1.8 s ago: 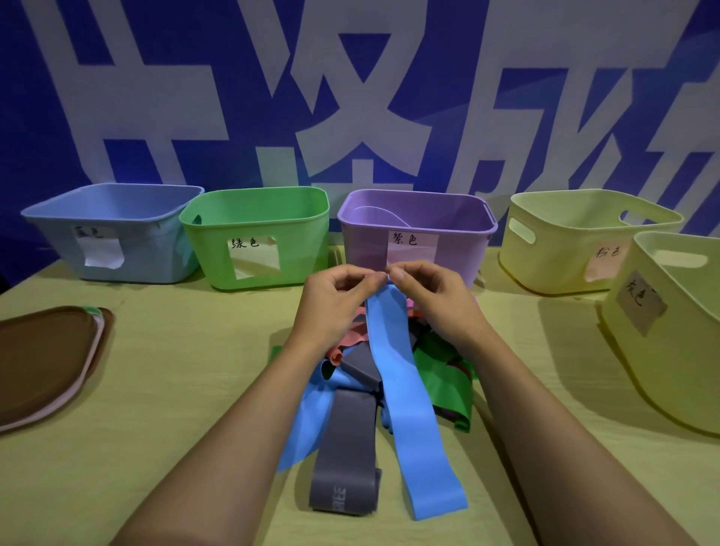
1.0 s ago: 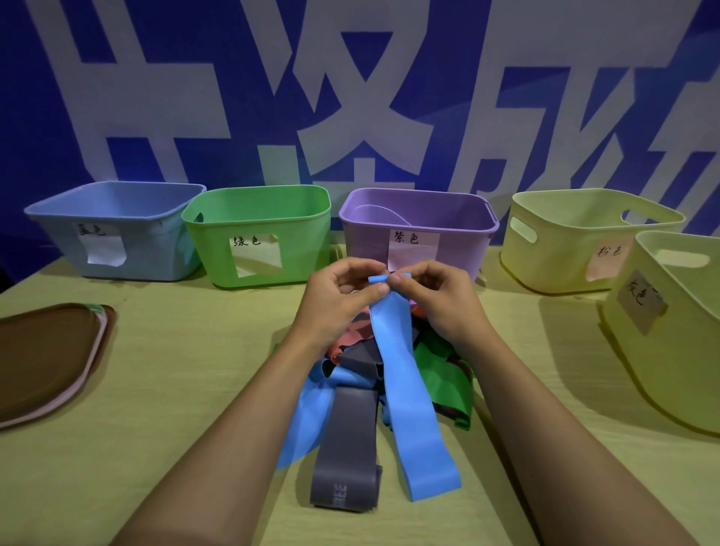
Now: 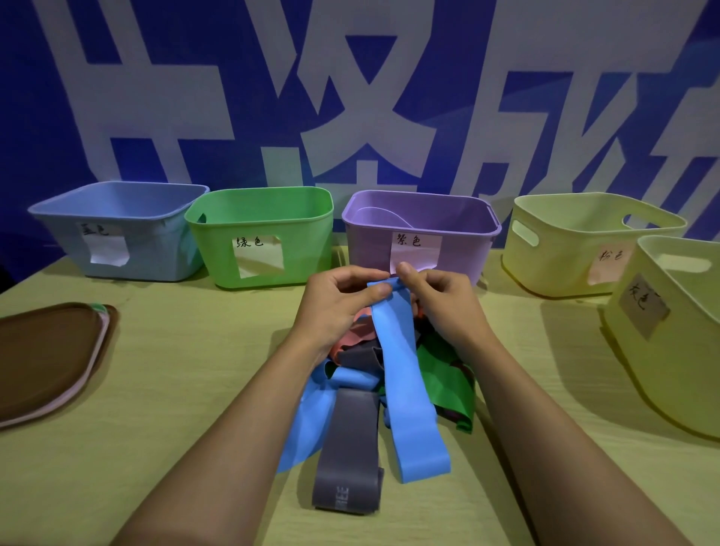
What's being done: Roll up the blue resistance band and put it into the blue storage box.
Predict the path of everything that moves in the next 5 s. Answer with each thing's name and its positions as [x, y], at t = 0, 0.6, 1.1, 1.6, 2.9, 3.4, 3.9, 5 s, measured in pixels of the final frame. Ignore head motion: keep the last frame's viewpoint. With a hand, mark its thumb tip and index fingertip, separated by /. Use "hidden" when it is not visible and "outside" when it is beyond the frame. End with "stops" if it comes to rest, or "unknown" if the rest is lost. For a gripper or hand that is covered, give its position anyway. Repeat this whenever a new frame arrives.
blue resistance band: [404, 377] [397, 361] [397, 359] [395, 344] [391, 329] [394, 322] [394, 311] [396, 299]
left hand: [389, 291]/[386, 277] [381, 271]/[384, 284] [389, 286]/[388, 280] [389, 290]/[386, 275] [386, 268]/[386, 287] [392, 284]/[391, 275] [387, 266]/[388, 282] [388, 274]/[390, 277]
right hand: [402, 265]/[409, 302] [396, 282]/[397, 280] [409, 262]/[402, 295] [397, 279]/[396, 288] [390, 282]/[387, 277] [402, 266]/[396, 291] [397, 277]/[394, 276] [399, 274]/[392, 275]

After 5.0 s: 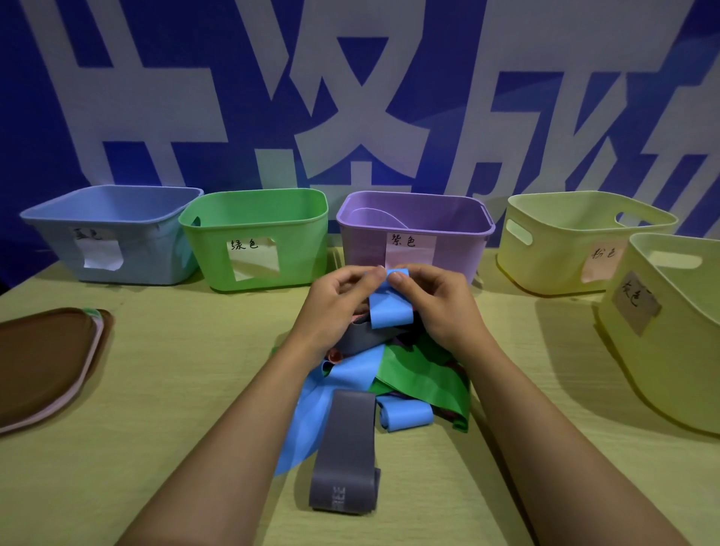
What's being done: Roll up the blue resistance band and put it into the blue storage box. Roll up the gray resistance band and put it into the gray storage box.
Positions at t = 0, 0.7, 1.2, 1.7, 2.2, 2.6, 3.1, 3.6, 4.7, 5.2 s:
blue resistance band: [390, 299] [390, 289] [389, 282] [383, 277] [381, 279] [383, 263] [363, 269] [235, 241] hidden hidden
left hand: [382, 274]/[384, 278] [387, 290]/[388, 276] [383, 279]/[384, 274] [379, 283]/[374, 269] [381, 292]/[370, 258] [377, 274]/[382, 275] [367, 266]/[368, 271] [238, 230]/[245, 243] [160, 193]/[147, 192] [281, 302]/[277, 307]
right hand: [393, 275]/[386, 276] [402, 260]/[392, 283] [394, 275]/[388, 275] [383, 287]/[387, 266] [393, 271]/[386, 285] [386, 275]/[393, 256] [361, 287]/[373, 265] [280, 254]/[291, 239] [240, 259]/[251, 247] [293, 306]/[302, 295]

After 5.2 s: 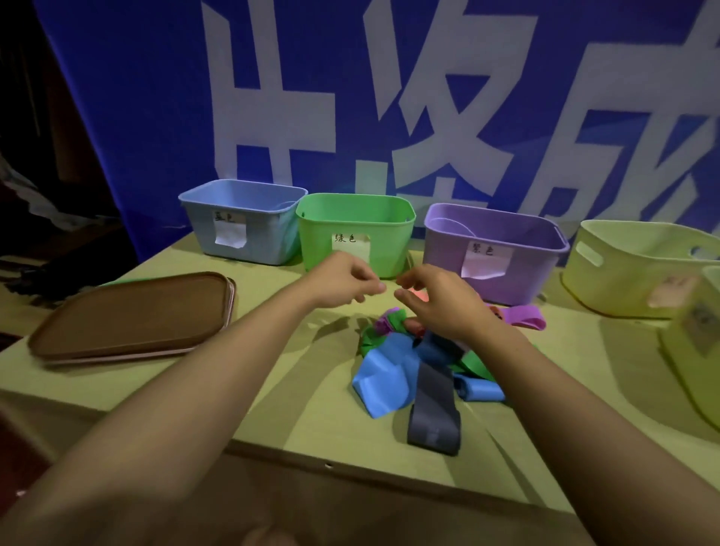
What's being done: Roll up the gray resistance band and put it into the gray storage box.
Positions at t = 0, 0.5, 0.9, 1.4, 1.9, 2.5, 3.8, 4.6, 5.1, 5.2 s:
gray resistance band: [439, 349] [470, 336] [482, 326] [506, 263] [520, 227] [499, 270] [470, 325] [463, 341] stops
left hand: [385, 286]/[380, 290] [460, 350]/[459, 332] [462, 324]/[458, 321] [497, 210]/[477, 200] [514, 156]/[517, 150] [500, 183]/[499, 187] [471, 242]/[474, 239] [454, 271]/[455, 269] stops
right hand: [396, 290]/[399, 283] [477, 319]/[476, 315] [467, 336]/[471, 327] [526, 208]/[524, 216] [563, 122]/[535, 137] [477, 327]/[474, 318] [497, 227]/[484, 239] [467, 256]/[461, 273] [466, 264]/[463, 274] [464, 267]/[462, 274]

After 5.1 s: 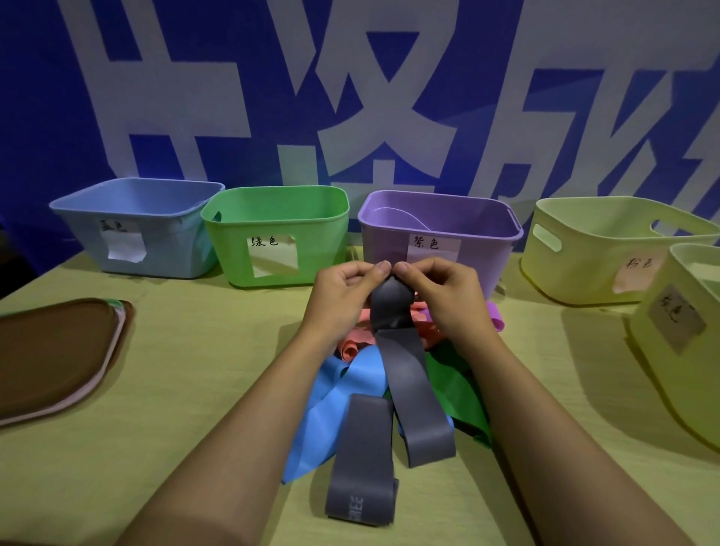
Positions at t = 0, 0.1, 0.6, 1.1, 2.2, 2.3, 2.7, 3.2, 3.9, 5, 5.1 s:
gray resistance band: [404, 360] [403, 362] [403, 362] [403, 362] [404, 365] [404, 365] [405, 367] [403, 368] [402, 364] [397, 347] [396, 345]
left hand: [385, 268]/[389, 275] [385, 271]/[387, 272] [384, 280]/[387, 267] [386, 285]/[389, 269] [389, 280]/[388, 274] [392, 285]/[390, 275] [395, 294]/[390, 274] [385, 271]/[388, 287] [392, 288]/[391, 275] [384, 266]/[388, 283] [379, 264]/[386, 281]
right hand: [400, 264]/[399, 277] [399, 269]/[398, 277] [407, 260]/[403, 289] [405, 270]/[398, 284] [407, 264]/[400, 287] [408, 260]/[411, 298] [402, 271]/[396, 282] [395, 282]/[393, 278] [402, 267]/[404, 302] [390, 288]/[394, 293] [390, 290]/[398, 300]

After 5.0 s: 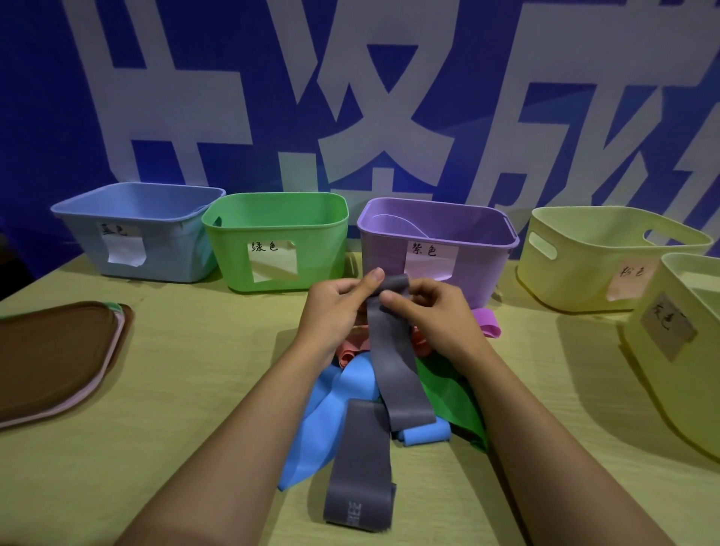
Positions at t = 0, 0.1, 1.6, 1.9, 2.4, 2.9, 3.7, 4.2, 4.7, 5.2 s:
gray resistance band: [395, 352] [395, 350] [397, 342] [394, 339] [394, 333] [400, 329] [397, 314] [396, 307] [399, 306] [395, 299]
left hand: [383, 272]/[387, 289] [378, 270]/[385, 286] [391, 305]/[384, 282] [386, 280]/[384, 284] [389, 281]/[391, 292] [391, 295]/[391, 283] [386, 277]/[390, 294] [392, 291]/[390, 288] [396, 299]/[392, 283] [388, 283]/[390, 291]
right hand: [389, 293]/[392, 298] [388, 295]/[397, 306] [399, 288]/[392, 281] [397, 294]/[389, 278] [397, 293]/[391, 274] [403, 274]/[394, 299] [400, 289]/[394, 274] [406, 272]/[395, 287] [402, 276]/[398, 294] [389, 299]/[396, 283]

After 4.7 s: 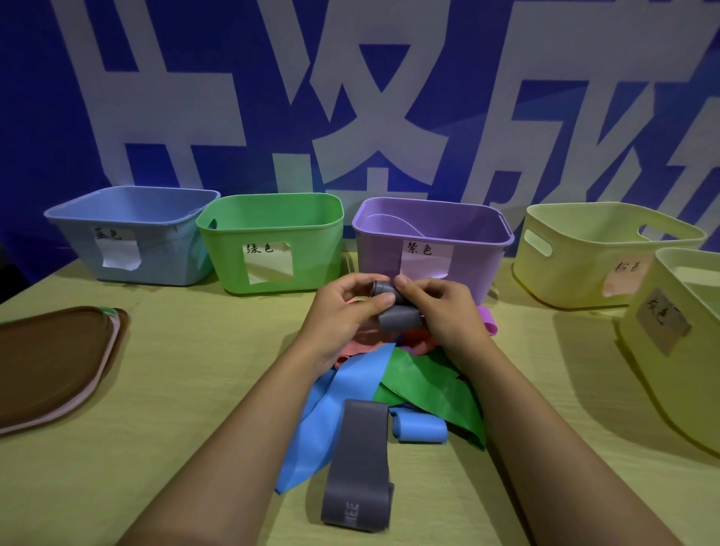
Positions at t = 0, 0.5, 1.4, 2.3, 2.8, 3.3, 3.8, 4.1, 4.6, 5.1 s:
gray resistance band: [395, 305] [390, 299] [390, 279] [371, 284] [382, 285] [403, 281] [584, 251] outside hidden hidden
left hand: [391, 299]/[388, 282] [383, 283]/[386, 291] [388, 294]/[374, 260] [374, 273]/[381, 278] [384, 278]/[398, 272] [385, 276]/[385, 264] [521, 243]/[518, 236] [666, 254]/[635, 241] [717, 280]/[685, 269] [694, 284]/[660, 274]
right hand: [397, 275]/[394, 293] [385, 298]/[391, 283] [397, 283]/[391, 286] [397, 268]/[390, 275] [394, 289]/[371, 294] [398, 293]/[384, 277] [559, 282]/[569, 252] outside outside/[704, 356] outside

